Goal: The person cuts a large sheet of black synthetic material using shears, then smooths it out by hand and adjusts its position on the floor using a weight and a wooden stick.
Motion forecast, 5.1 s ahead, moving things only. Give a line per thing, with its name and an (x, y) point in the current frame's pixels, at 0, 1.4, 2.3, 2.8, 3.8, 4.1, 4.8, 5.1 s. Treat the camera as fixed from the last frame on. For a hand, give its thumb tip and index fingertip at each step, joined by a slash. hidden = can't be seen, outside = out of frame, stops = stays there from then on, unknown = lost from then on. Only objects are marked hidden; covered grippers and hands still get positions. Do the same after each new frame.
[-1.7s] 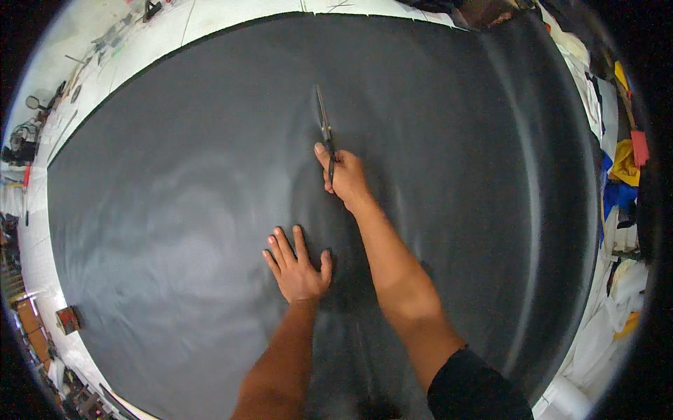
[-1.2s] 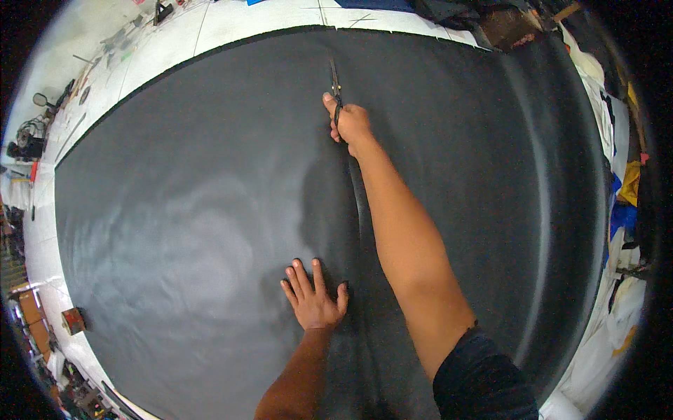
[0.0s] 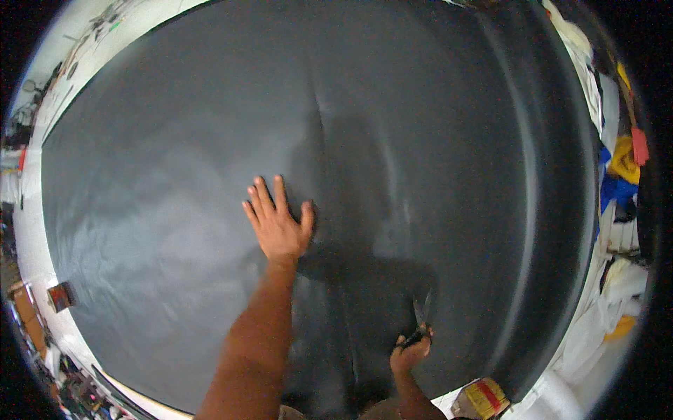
black-handled metal shears: (421, 323) (411, 410) hidden hidden hidden hidden hidden hidden
long black synthetic sheet on a roll: (452, 189) (452, 189) (452, 189) (437, 342) hidden hidden hidden hidden
left hand: (305, 204)/(275, 179) (255, 413)/(251, 409) outside outside outside unknown
right hand: (407, 338)/(427, 330) (400, 406)/(408, 401) (393, 403)/(409, 398) (389, 390)/(405, 387) outside unknown

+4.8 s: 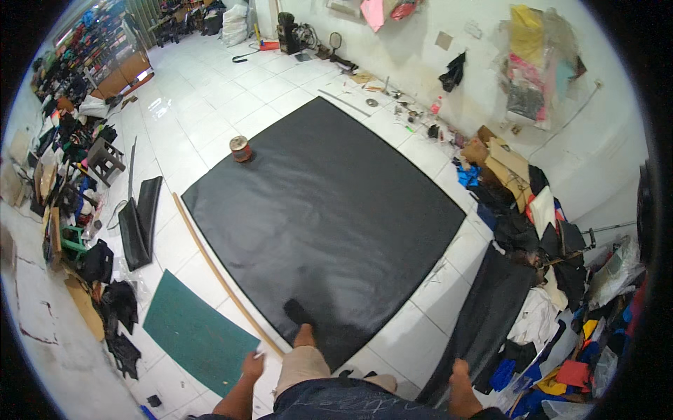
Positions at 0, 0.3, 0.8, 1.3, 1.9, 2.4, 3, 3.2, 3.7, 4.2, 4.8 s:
long black synthetic sheet on a roll: (489, 315) (492, 299) (466, 286) (385, 212) (323, 141) (296, 96) (266, 76) (263, 96) (271, 160) (287, 179) (295, 165)
left hand: (263, 355)/(255, 351) (190, 346)/(190, 351) (172, 219)/(174, 223) (166, 167)/(165, 173) (213, 58)/(215, 60) (226, 75)/(224, 76) (273, 61)/(274, 63) (242, 83)/(244, 85) (273, 128)/(279, 131) (283, 145)/(284, 150) (286, 136)/(288, 140)
right hand: (455, 358)/(457, 358) (428, 376)/(433, 372) (388, 345)/(388, 349) (326, 217)/(327, 228) (258, 152)/(258, 160) (232, 116)/(230, 121) (206, 100)/(206, 102) (199, 117)/(200, 119) (220, 174)/(222, 177) (225, 182)/(226, 184) (225, 175)/(225, 180)

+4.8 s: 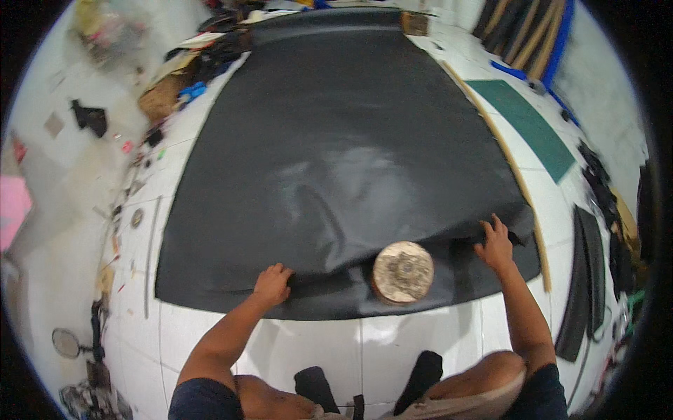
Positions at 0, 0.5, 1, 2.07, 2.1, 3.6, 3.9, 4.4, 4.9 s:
long black synthetic sheet on a roll: (336, 147) (335, 146) (380, 192) (408, 187) (408, 188) (408, 195) (403, 194) (405, 194) (378, 185)
rusty round tin can weight: (403, 272) (403, 274) (395, 347) stops
left hand: (286, 288)/(291, 273) (276, 281)/(281, 273) (272, 281)/(276, 267) (241, 273)/(244, 274) (241, 273)/(244, 274) (252, 305)/(252, 310) (249, 308)/(249, 307) (252, 307)/(246, 314) (264, 311)/(260, 315)
right hand: (479, 245)/(484, 226) (403, 277)/(410, 263) (392, 353)/(399, 336) (472, 270)/(474, 273) (472, 270)/(474, 274) (498, 276)/(511, 271) (496, 277)/(511, 271) (497, 277)/(510, 273) (434, 302)/(441, 287)

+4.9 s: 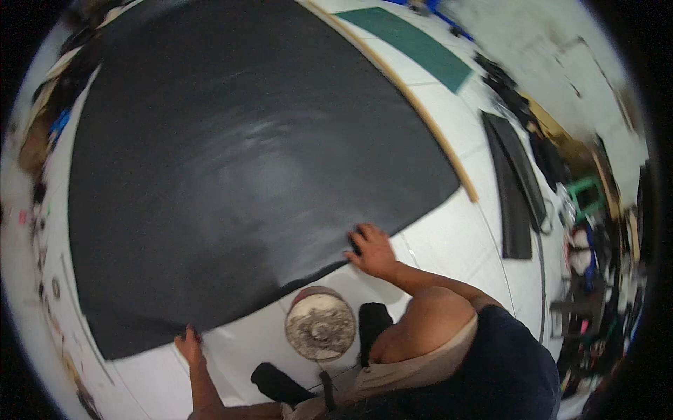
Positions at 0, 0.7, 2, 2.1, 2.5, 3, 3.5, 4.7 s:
long black synthetic sheet on a roll: (247, 147) (153, 199) (235, 165) (250, 165) (280, 145) (287, 141) (216, 127) (193, 108)
rusty round tin can weight: (320, 323) (320, 323) (320, 323) (320, 323) (320, 323) (320, 323) (320, 327) (277, 249)
left hand: (189, 325)/(188, 330) (105, 333)/(91, 337) (210, 330)/(200, 318) (204, 334)/(194, 322) (192, 333)/(181, 319) (197, 334)/(186, 323) (211, 331)/(197, 311) (217, 339)/(204, 320)
right hand: (351, 254)/(353, 234) (365, 245)/(366, 225) (364, 262)/(361, 239) (366, 244)/(368, 224) (406, 192)/(414, 185) (420, 184)/(434, 183) (329, 344)/(316, 330) (282, 261)/(290, 245)

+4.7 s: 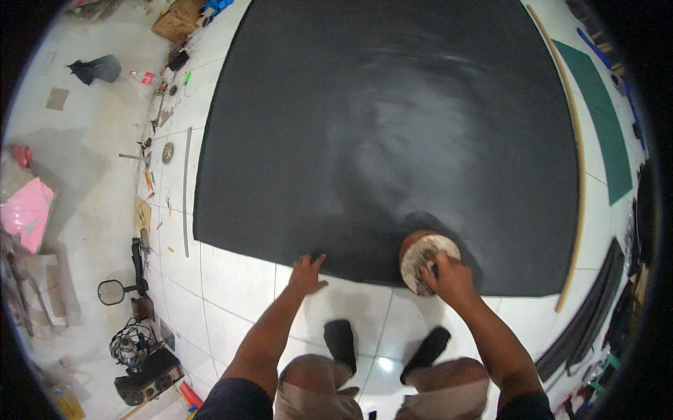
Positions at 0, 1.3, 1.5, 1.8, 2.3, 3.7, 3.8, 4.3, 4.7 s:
right hand: (425, 270)/(438, 262) (558, 402)/(554, 408) unknown

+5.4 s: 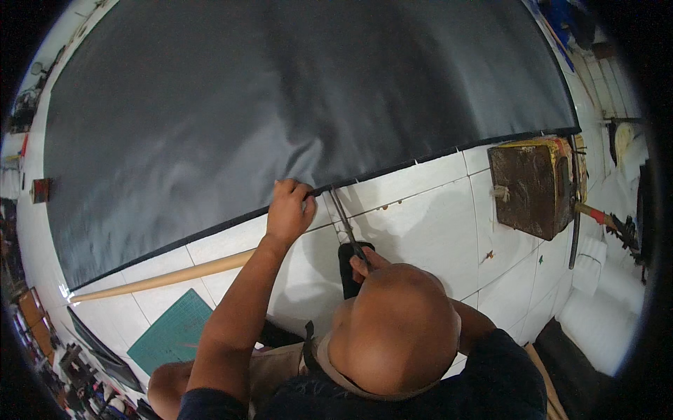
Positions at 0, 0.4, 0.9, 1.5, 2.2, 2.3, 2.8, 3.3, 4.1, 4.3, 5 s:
black-handled metal shears: (348, 229) (335, 232) (332, 223) (318, 187) (301, 144) (299, 138) (280, 88) (266, 43) (258, 15) stops
long black synthetic sheet on a roll: (289, 100) (286, 91) (280, 88) (278, 79) (279, 69) (277, 72) (277, 73) (281, 79) (283, 73) stops
left hand: (309, 198)/(309, 191) (312, 196)/(311, 190) (312, 196)/(313, 192) (309, 204)/(307, 192) (307, 219)/(307, 198) (307, 221)/(307, 197) (308, 225)/(306, 196) (311, 228)/(310, 202) (257, 76)/(243, 62) (256, 57)/(234, 45) (264, 72)/(242, 58)
right hand: (363, 348)/(363, 346) (337, 305)/(342, 308) (326, 248)/(333, 254) (314, 215)/(325, 224) (294, 165)/(308, 178) (293, 156)/(307, 174) (268, 102)/(287, 120) (253, 50)/(269, 68) (246, 18)/(256, 34) (246, 21)/(257, 36) (248, 19)/(258, 29)

